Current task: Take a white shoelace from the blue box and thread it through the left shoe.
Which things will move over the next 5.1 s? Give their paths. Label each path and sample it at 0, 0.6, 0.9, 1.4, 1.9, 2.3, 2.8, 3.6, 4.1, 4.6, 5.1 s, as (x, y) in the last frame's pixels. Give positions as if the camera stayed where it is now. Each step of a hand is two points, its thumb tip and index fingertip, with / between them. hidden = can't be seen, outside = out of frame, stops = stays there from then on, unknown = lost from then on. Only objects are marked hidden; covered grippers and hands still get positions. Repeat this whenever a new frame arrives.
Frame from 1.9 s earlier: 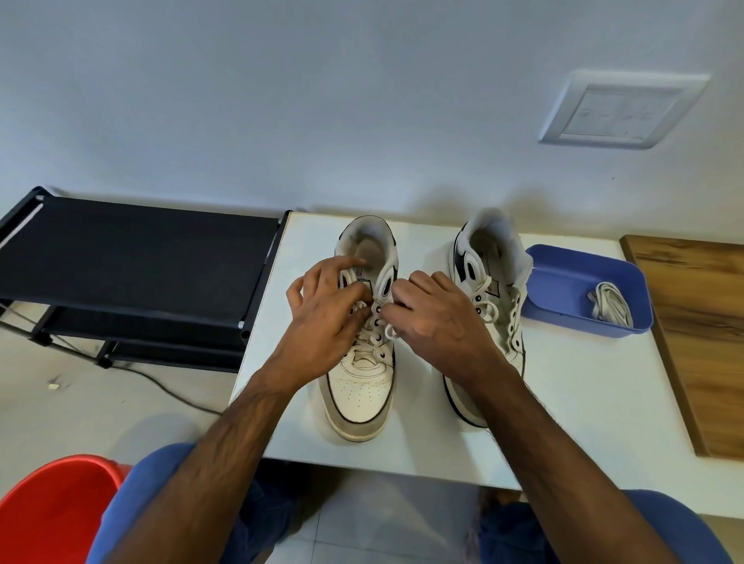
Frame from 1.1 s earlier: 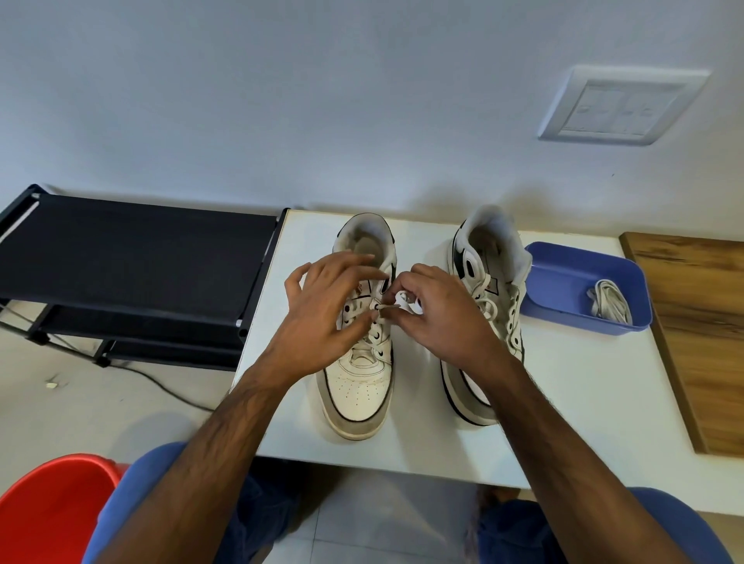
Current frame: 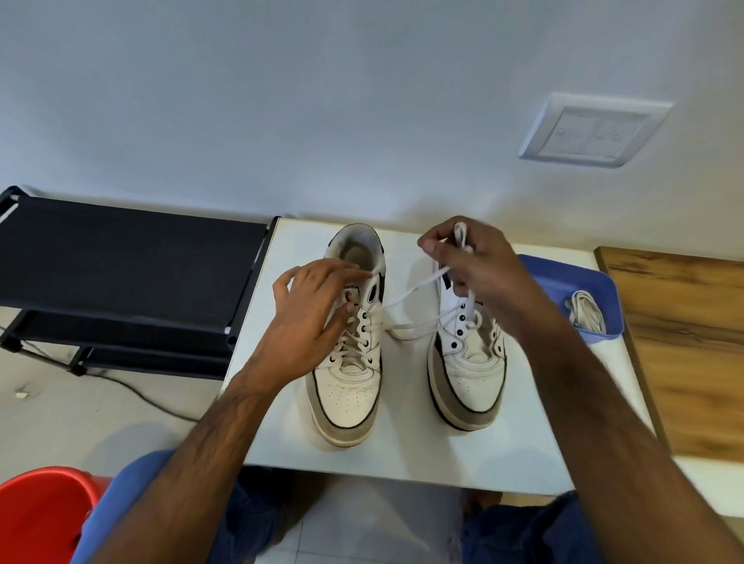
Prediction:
white shoelace: (421, 285) (405, 261) (384, 314) (420, 308) (404, 309) (411, 310) (398, 316) (381, 313) (357, 310) (354, 321) (352, 327)
left hand: (351, 304)/(365, 281) (389, 342)/(385, 331) (371, 309)/(360, 313) (369, 332)/(351, 317) (401, 319)/(397, 332) (343, 286)/(361, 301) (415, 332)/(404, 315) (341, 300)/(364, 279) (327, 310)/(365, 269) (343, 304)/(346, 296) (351, 305)/(324, 292)
right hand: (429, 239)/(428, 240) (429, 254)/(418, 245) (413, 305)/(411, 326) (498, 247)/(481, 259) (406, 274)/(380, 265) (481, 282)/(467, 268) (413, 296)/(404, 285) (420, 293)/(438, 320) (369, 304)/(359, 294) (355, 298)/(350, 296) (356, 311)/(349, 302)

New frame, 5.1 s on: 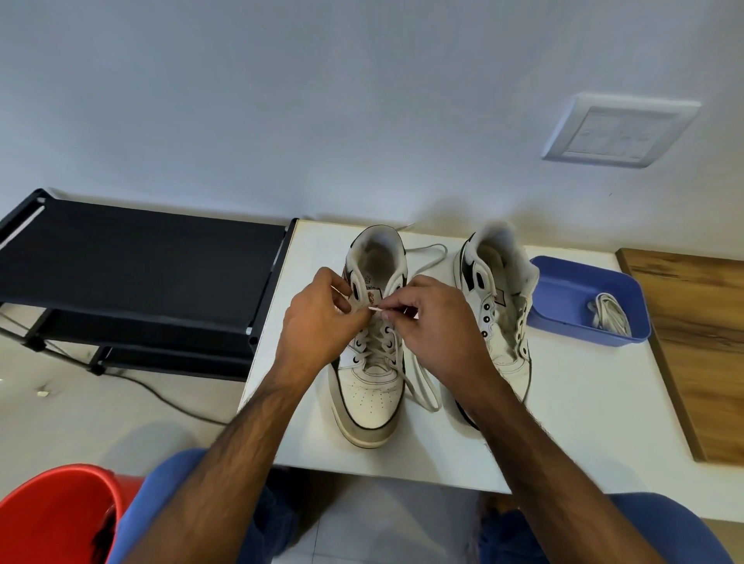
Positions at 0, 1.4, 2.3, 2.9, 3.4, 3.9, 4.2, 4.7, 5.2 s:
white shoelace: (377, 328) (366, 340) (371, 326) (345, 304) (365, 321) (336, 301) (338, 313) (361, 322) (347, 275)
left hand: (374, 306)/(348, 293) (354, 318)/(348, 326) (336, 282)/(324, 297) (263, 245)/(271, 268) (371, 309)/(349, 315) (258, 234)/(276, 265) (313, 257)/(316, 274) (343, 269)/(366, 271) (317, 259)/(327, 249)
right hand: (381, 312)/(374, 304) (366, 317)/(368, 291) (394, 309)/(375, 285) (396, 310)/(372, 286) (397, 311)/(373, 285) (399, 309)/(374, 285) (397, 309)/(373, 281) (360, 304)/(345, 272) (372, 289)/(364, 289)

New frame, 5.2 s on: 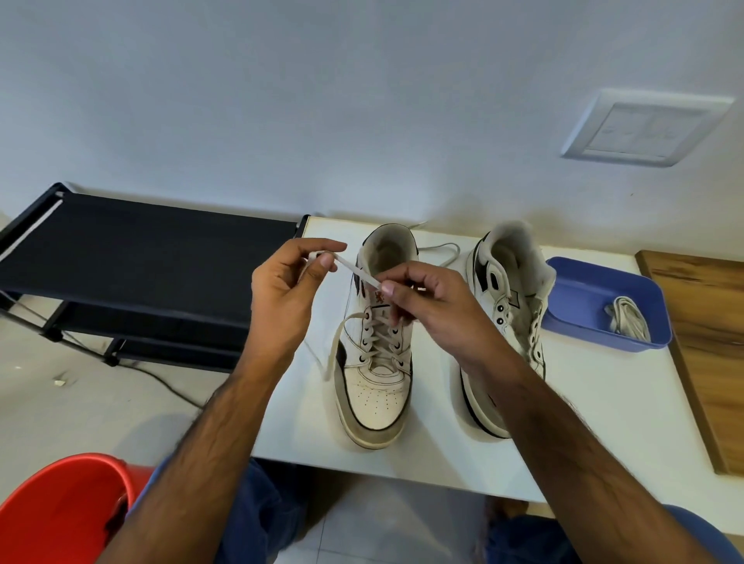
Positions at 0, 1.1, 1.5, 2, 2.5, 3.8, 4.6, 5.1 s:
white shoelace: (358, 273) (381, 315) (390, 319) (393, 325) (396, 320) (424, 299) (419, 307) (441, 283)
left hand: (329, 257)/(338, 247) (379, 291)/(379, 283) (394, 293)/(396, 288) (402, 298)/(400, 291) (384, 294)/(398, 289) (397, 279)/(415, 278) (400, 281)/(409, 273) (401, 280)/(407, 269)
right hand: (384, 288)/(375, 288) (413, 288)/(391, 281) (412, 286)/(425, 273) (422, 296)/(426, 290) (421, 305)/(422, 292) (465, 266)/(464, 267) (434, 273)/(446, 281) (487, 260)/(503, 275)

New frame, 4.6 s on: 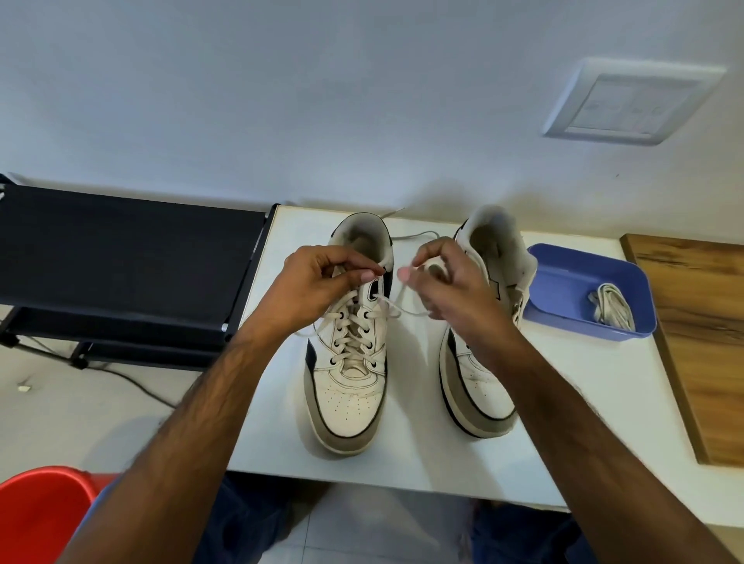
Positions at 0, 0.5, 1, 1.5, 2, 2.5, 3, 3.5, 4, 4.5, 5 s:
white shoelace: (391, 305) (411, 279) (371, 306) (409, 282) (406, 287) (406, 284) (427, 255) (428, 282) (396, 224) (395, 292) (376, 298)
left hand: (371, 276)/(380, 267) (372, 275)/(378, 263) (375, 274)/(381, 262) (374, 273)/(378, 263) (379, 273)/(372, 272) (381, 274)/(369, 278) (401, 333)/(383, 309) (425, 305)/(415, 307) (339, 235)/(323, 266) (339, 315)/(317, 337) (380, 287)/(395, 243)
right hand: (405, 267)/(419, 276) (461, 252)/(478, 269) (379, 293)/(416, 274) (439, 254)/(449, 270) (452, 232)/(452, 247) (448, 229)/(451, 249) (464, 228)/(465, 214) (438, 259)/(423, 254) (470, 208)/(484, 246) (533, 199)/(529, 220) (399, 281)/(390, 277)

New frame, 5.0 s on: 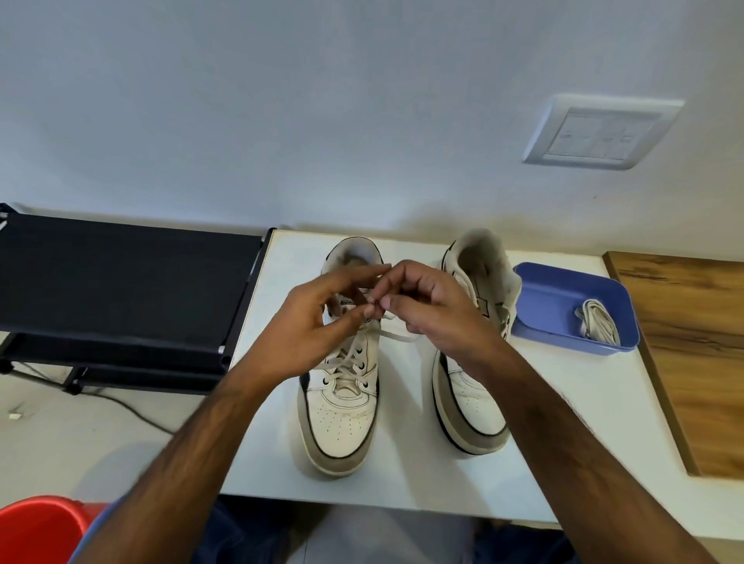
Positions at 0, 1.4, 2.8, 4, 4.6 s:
white shoelace: (367, 319) (348, 323) (342, 342) (339, 334) (341, 335)
left hand: (371, 308)/(384, 266) (338, 281)/(337, 284) (319, 323)/(311, 288) (323, 318)/(317, 307) (324, 311)/(320, 311)
right hand: (389, 302)/(380, 298) (356, 295)/(346, 285) (342, 317)/(329, 298) (348, 309)/(329, 286) (342, 300)/(324, 278)

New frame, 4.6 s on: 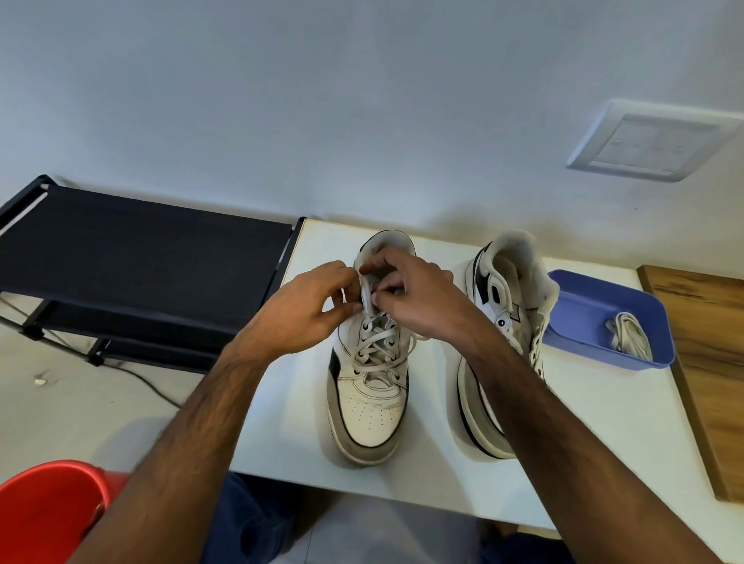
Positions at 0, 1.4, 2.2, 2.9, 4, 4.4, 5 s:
white shoelace: (374, 328) (336, 288) (342, 288) (373, 318) (381, 321) stops
left hand: (359, 303)/(355, 303) (255, 216)/(253, 247) (276, 231)/(269, 254) (375, 303)/(348, 307) (373, 303)/(355, 312) (361, 299)/(357, 307) (343, 265)/(344, 276)
right hand: (378, 293)/(362, 270) (370, 295)/(359, 278) (398, 282)/(358, 276) (394, 280)/(361, 274) (418, 307)/(416, 294) (408, 313)/(414, 306) (421, 316)/(419, 321)

